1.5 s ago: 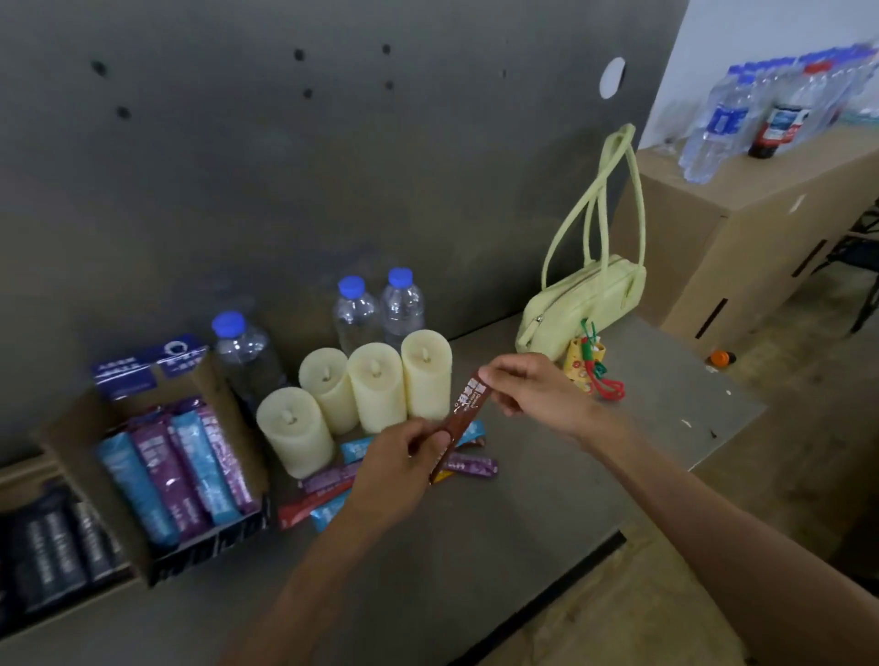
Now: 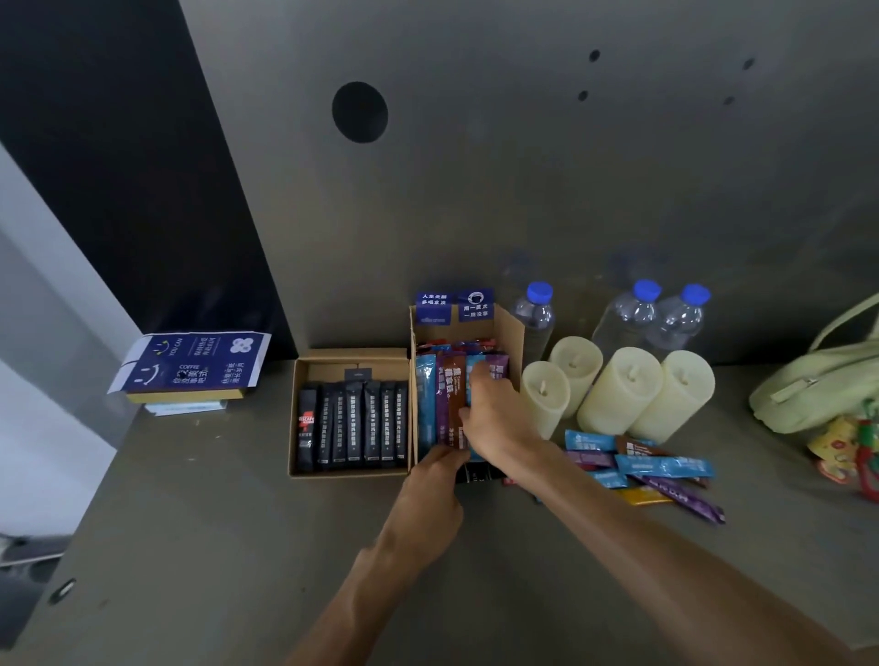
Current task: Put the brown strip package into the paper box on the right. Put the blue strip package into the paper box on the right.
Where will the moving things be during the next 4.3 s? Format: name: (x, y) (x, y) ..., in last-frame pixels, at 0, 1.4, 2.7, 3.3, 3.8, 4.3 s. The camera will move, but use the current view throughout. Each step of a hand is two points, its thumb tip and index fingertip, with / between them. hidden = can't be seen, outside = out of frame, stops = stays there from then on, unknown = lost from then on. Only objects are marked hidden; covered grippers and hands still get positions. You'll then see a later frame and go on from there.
blue strip package: (665, 467) (665, 467) (676, 472) (682, 471) (650, 457) (536, 455)
left hand: (436, 492)/(483, 446) (444, 539)/(472, 480) (640, 499)/(641, 461) (679, 485)/(669, 508) (642, 478)/(638, 504) (511, 493)/(517, 495)
right hand: (459, 401)/(470, 371) (502, 460)/(471, 409) (731, 465)/(731, 467) (728, 449)/(719, 447) (661, 458)/(653, 465) (537, 472)/(534, 478)

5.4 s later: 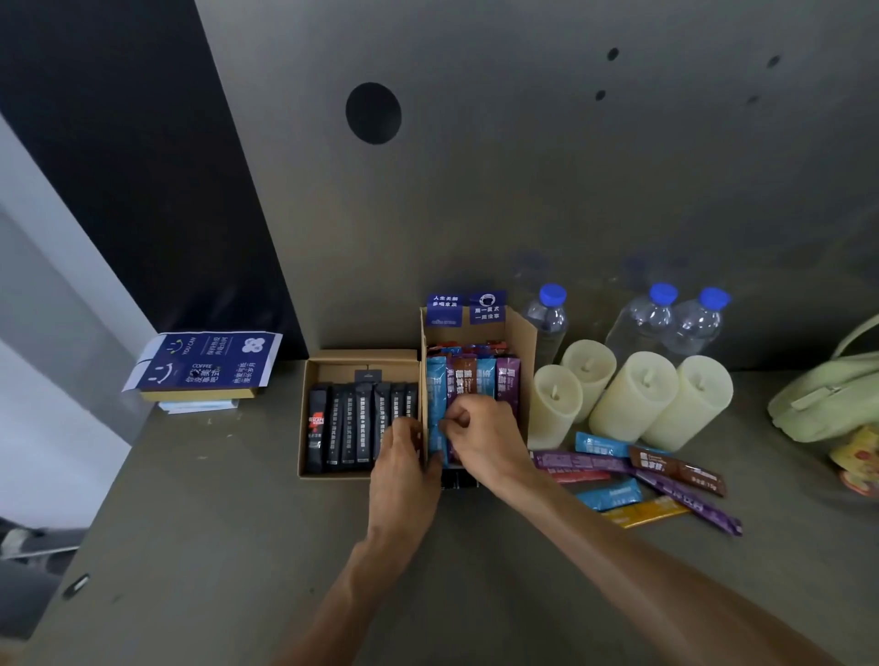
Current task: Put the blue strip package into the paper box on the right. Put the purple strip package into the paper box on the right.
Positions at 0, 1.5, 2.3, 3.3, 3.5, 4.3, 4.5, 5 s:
purple strip package: (689, 503) (688, 501) (715, 497) (500, 441) (480, 419) (457, 417) stops
left hand: (439, 451)/(425, 434) (639, 555)/(643, 507) (669, 483)/(666, 471) (494, 430)/(498, 430) (453, 417)/(449, 411) (457, 388)/(418, 370) stops
right hand: (442, 419)/(445, 420) (726, 530)/(716, 502) (769, 495)/(756, 496) (511, 475)/(510, 475) (486, 451)/(487, 459) (463, 444)/(467, 438) stops

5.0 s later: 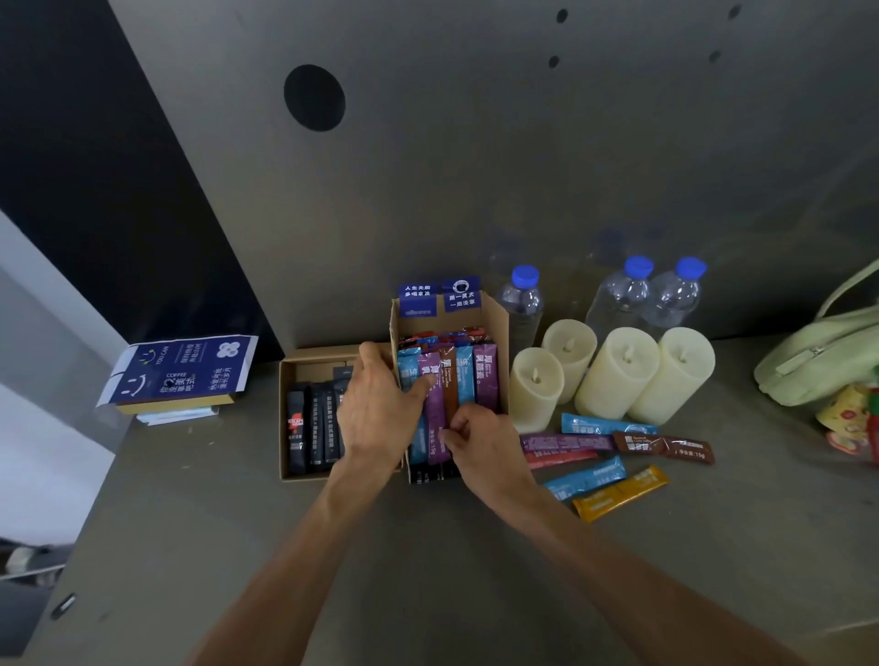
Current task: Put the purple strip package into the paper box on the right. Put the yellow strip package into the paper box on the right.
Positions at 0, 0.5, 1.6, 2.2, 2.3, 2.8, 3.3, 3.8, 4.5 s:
purple strip package: (434, 406) (448, 393) stops
yellow strip package: (619, 493) (619, 493) (637, 484) (570, 441) (537, 431) (485, 394) (470, 389) (460, 376) (463, 377)
left hand: (430, 377)/(390, 360) (409, 426)/(396, 439) (609, 539)/(625, 510) (563, 476)/(565, 482) (530, 464)/(525, 473) (478, 425)/(477, 426) (460, 424)/(457, 424) (468, 434)/(460, 389) (468, 443)/(462, 399)
right hand: (442, 430)/(449, 431) (507, 451)/(514, 457) (663, 473)/(669, 473) (571, 407)/(578, 421) (538, 402)/(546, 411) (503, 425)/(505, 422) (502, 425)/(502, 423) (502, 426)/(502, 424) (500, 433)/(502, 427)

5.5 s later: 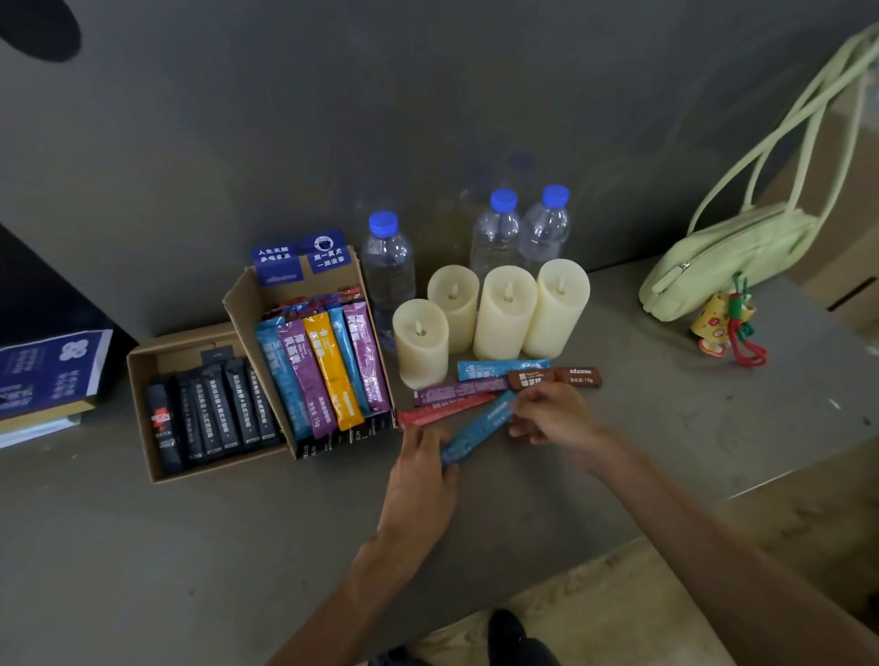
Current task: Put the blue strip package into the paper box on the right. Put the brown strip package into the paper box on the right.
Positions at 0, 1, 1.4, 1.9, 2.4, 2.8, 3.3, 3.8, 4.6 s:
blue strip package: (478, 428) (394, 408) (343, 395) (343, 366) (339, 355) (340, 354) (319, 325) stops
brown strip package: (554, 378) (554, 378) (554, 378) (554, 378) (554, 378) (554, 378) (554, 378) (549, 377) (540, 396)
left hand: (454, 462)/(451, 440) (397, 406)/(398, 418) (358, 405)/(358, 413) (351, 377)/(333, 372) (354, 426)/(350, 367) (357, 431)/(353, 390) (364, 421)/(361, 392) (516, 419)/(532, 371) (528, 398)/(529, 403)
right hand: (512, 406)/(512, 408) (438, 433)/(436, 430) (405, 443)/(402, 427) (392, 416)/(396, 413) (390, 414)/(394, 411) (391, 418)/(395, 414) (426, 414)/(431, 410) (569, 378)/(565, 380) (555, 428)/(557, 420)

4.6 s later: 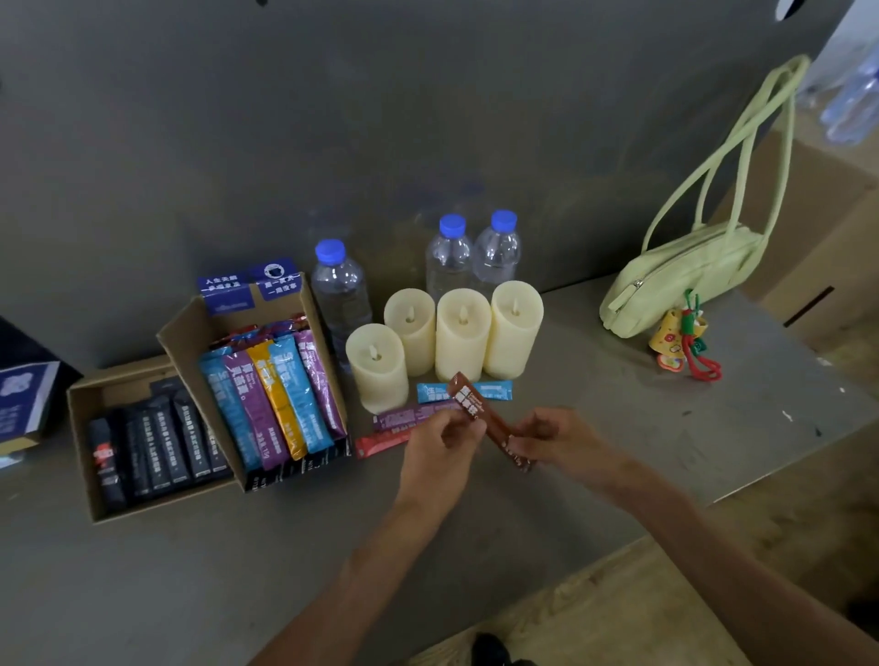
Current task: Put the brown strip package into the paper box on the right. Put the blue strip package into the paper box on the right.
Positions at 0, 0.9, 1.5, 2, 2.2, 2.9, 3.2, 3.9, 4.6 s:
brown strip package: (489, 420) (288, 400) (305, 386) (315, 385) stops
left hand: (480, 421)/(481, 427) (297, 401)/(294, 408) (327, 414)/(308, 392) (329, 436)/(316, 379) (326, 436)/(313, 377) (331, 442)/(319, 386) (368, 446)/(381, 409) (453, 448)/(457, 428) (454, 389)/(451, 396)
right hand: (510, 451)/(512, 442) (348, 454)/(351, 436) (344, 457)/(353, 454) (340, 452)/(348, 450) (340, 452)/(348, 449) (355, 455)/(362, 451) (468, 410)/(463, 413) (504, 400)/(510, 404) (489, 437)/(489, 425)

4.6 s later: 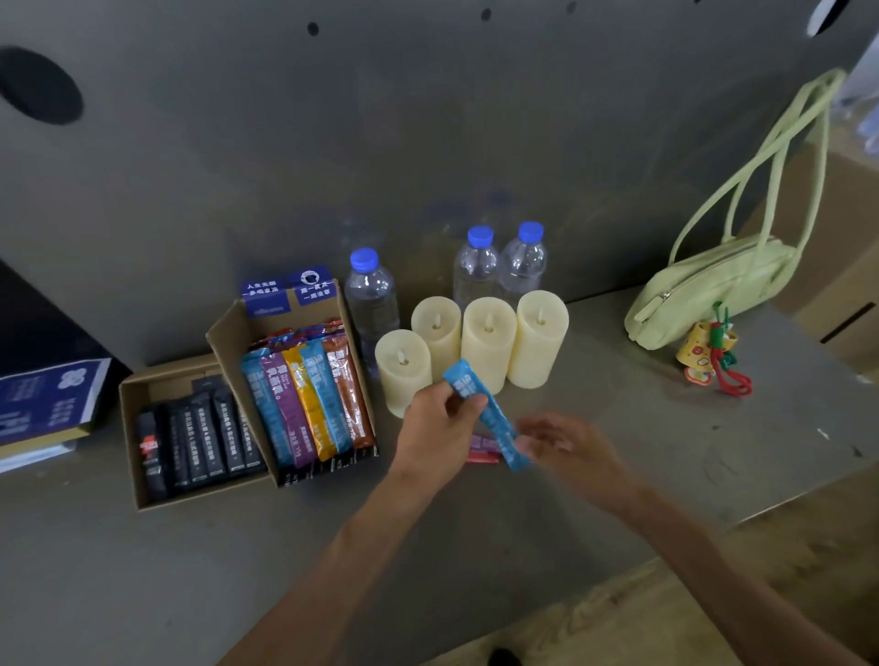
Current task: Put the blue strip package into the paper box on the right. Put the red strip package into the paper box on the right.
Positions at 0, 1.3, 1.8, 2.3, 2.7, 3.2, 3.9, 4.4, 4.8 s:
blue strip package: (488, 413) (267, 413) stops
red strip package: (482, 457) (482, 457) (482, 457) (482, 457) (427, 445) (459, 454) (462, 458) (466, 449) (417, 444)
left hand: (481, 394)/(477, 401) (266, 475)/(262, 445) (287, 459)/(259, 444) (288, 462)/(259, 450) (359, 514)/(351, 518) (414, 504)/(423, 449) (423, 490)/(438, 480) (445, 492)/(447, 490) (389, 494)/(389, 496)
right hand: (514, 443)/(513, 431) (279, 442)/(296, 443) (278, 434)/(295, 431) (285, 437)/(304, 434) (404, 461)/(410, 470) (485, 464)/(481, 446) (479, 420)/(473, 434) (464, 398)/(458, 408) (383, 430)/(388, 434)

